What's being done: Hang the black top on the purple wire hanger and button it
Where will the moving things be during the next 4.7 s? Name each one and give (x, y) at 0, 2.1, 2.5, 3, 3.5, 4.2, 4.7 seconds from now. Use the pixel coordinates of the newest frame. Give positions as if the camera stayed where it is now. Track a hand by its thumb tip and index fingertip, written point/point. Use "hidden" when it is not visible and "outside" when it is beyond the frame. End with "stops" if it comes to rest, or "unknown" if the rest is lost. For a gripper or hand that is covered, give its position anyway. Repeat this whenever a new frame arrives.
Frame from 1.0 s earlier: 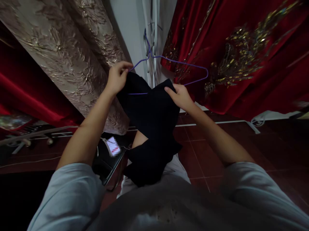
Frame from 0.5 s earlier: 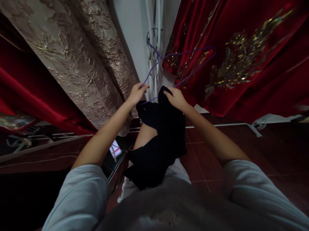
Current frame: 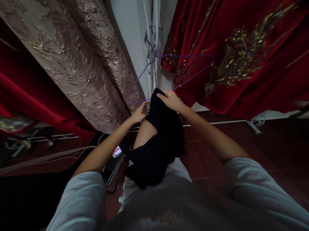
black top: (163, 138) (161, 107) (164, 100) (147, 139) (161, 110) (158, 103) (156, 106)
purple wire hanger: (163, 69) (154, 64) (143, 58) (137, 93) (169, 56) (160, 69) (160, 69)
left hand: (148, 114)/(150, 105) (127, 74)/(125, 78) (130, 72)/(128, 73) (154, 90)/(148, 86) (125, 90)/(135, 96) (137, 111)/(137, 110) (159, 125)/(159, 124)
right hand: (156, 94)/(159, 99) (216, 55)/(191, 71) (203, 45)/(188, 73) (152, 101)/(150, 80) (182, 83)/(195, 63) unknown

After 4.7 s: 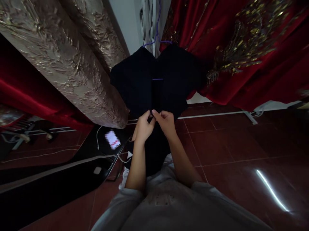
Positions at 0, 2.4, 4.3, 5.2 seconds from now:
black top: (154, 96) (166, 109) (160, 99) (143, 122)
purple wire hanger: (157, 53) (157, 53) (156, 47) (117, 78)
right hand: (152, 111)/(158, 121) (188, 39)/(193, 46) (206, 49)/(195, 67) (164, 81)/(160, 68)

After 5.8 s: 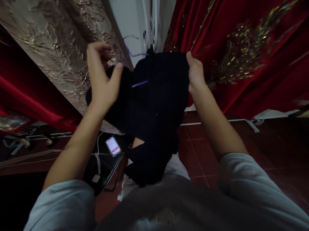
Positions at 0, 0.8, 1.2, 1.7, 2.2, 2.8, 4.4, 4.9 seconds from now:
black top: (152, 112) (153, 108) (152, 106) (153, 105) (152, 104) (153, 104) (159, 115) (158, 111)
purple wire hanger: (134, 64) (151, 66) stops
left hand: (124, 68)/(108, 51) (149, 110)/(148, 109) (152, 119)/(148, 123) (148, 120)/(144, 117) (156, 123)/(153, 126) (158, 124)/(157, 126) (152, 86)/(150, 91) (140, 74)/(131, 69)
right hand: (189, 49)/(179, 61) (201, 72)/(192, 76) (189, 113)/(190, 111) (153, 126)/(157, 126) (154, 127)/(154, 122) (158, 125)/(158, 123) (155, 63)/(157, 68) (216, 67)/(207, 72)

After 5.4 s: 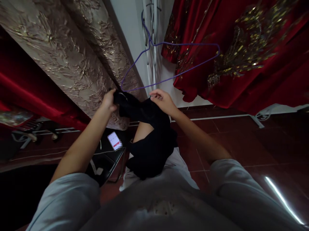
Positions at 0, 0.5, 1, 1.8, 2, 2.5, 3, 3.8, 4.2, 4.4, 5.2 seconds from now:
black top: (155, 135) (152, 139) (160, 121) (155, 122) (155, 118) (162, 100) (162, 103) (146, 134) (150, 115) (157, 102) (156, 108)
purple wire hanger: (162, 59) (162, 59) (162, 59) (157, 61) (159, 58) (151, 47) (152, 49) (135, 85) (168, 53) (163, 42) (156, 56)
right hand: (151, 99)/(150, 97) (134, 102)/(133, 100) (165, 79)/(166, 79) (163, 81)/(170, 88) (171, 78)/(171, 74) unknown

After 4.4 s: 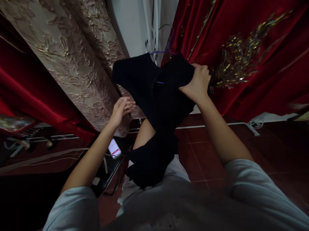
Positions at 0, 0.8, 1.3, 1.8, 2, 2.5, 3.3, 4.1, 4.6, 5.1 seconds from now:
black top: (158, 109) (158, 115) (154, 107) (158, 105) (158, 106) (159, 105) (160, 110) (161, 119) (160, 116) (155, 135)
purple wire hanger: (165, 59) (159, 71) stops
left hand: (126, 97)/(130, 100) (152, 100)/(148, 101) (154, 116)/(150, 118) (160, 125)/(158, 121) (159, 123)/(158, 118) (160, 121)/(159, 117) (160, 68)/(154, 71) (161, 97)/(161, 98) (143, 88)/(141, 88) unknown
right hand: (178, 83)/(190, 66) (174, 95)/(179, 69) (153, 122)/(153, 123) (161, 120)/(162, 125) (158, 124)/(160, 122) (159, 124)/(162, 123) (168, 118)/(169, 119) (169, 55)/(170, 65) (200, 86)/(196, 89) (160, 102)/(159, 102)

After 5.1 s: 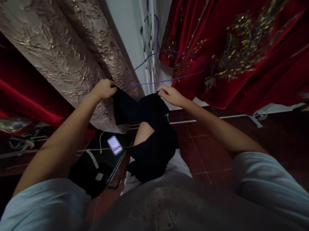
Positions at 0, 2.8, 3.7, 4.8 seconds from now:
black top: (154, 132) (158, 105) (169, 91) (140, 125)
purple wire hanger: (158, 65) (154, 56) (176, 15) (116, 86)
right hand: (158, 97)/(157, 97) (204, 55)/(190, 72) (243, 32)/(234, 49) (163, 88)/(161, 88)

